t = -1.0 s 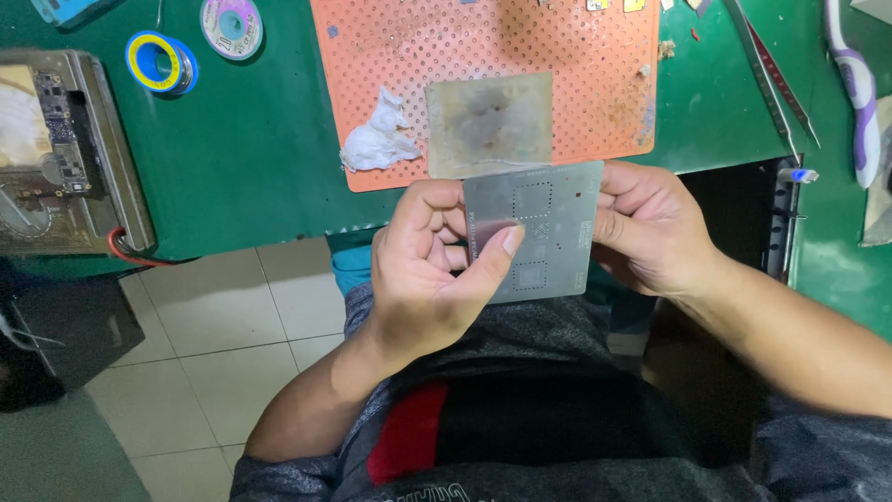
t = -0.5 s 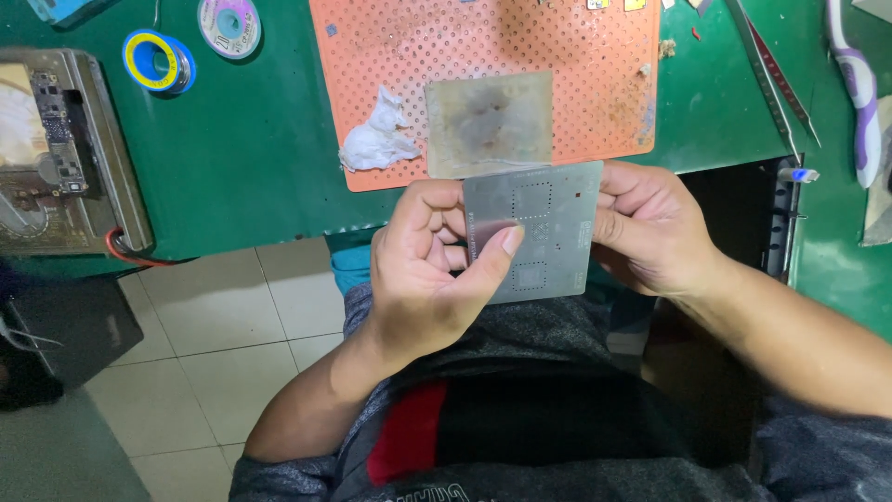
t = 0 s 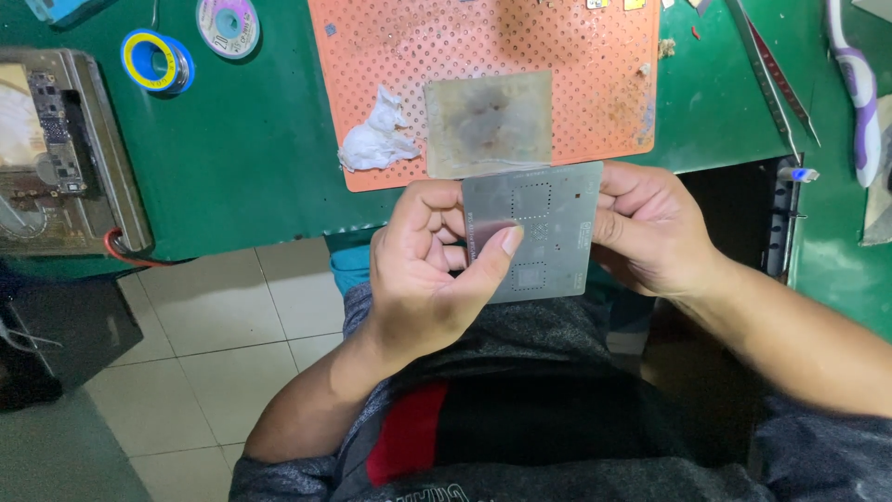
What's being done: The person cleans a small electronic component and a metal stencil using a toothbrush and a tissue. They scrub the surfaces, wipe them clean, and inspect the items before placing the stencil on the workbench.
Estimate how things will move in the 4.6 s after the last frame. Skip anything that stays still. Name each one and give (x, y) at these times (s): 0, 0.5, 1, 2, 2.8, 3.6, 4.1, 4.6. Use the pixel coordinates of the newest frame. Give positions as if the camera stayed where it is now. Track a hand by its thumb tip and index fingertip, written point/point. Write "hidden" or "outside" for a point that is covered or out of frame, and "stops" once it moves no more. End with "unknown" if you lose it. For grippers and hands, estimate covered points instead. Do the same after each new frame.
metal stencil: (531, 231) (528, 231) (409, 186) (256, 171) stops
small chip on white tape: hidden hidden (570, 169) (590, 182) (639, 156) (569, 144) (681, 133) (697, 130)
red-taped cardboard drawer: hidden hidden hidden hidden (383, 264) (367, 279) stops
left hand: (513, 237)/(483, 212) (512, 236)/(477, 212) (375, 207)/(318, 153) (393, 215)/(402, 217) (420, 298)/(417, 273) (431, 261)/(445, 256) (442, 260)/(458, 252) (448, 286)/(444, 281)
right hand: (580, 222)/(542, 194) (577, 221)/(538, 191) (598, 171)/(586, 119) (624, 190)/(620, 124) (685, 163)/(688, 87) (606, 148)/(610, 101) (712, 127)/(719, 84) (701, 148)/(724, 145)

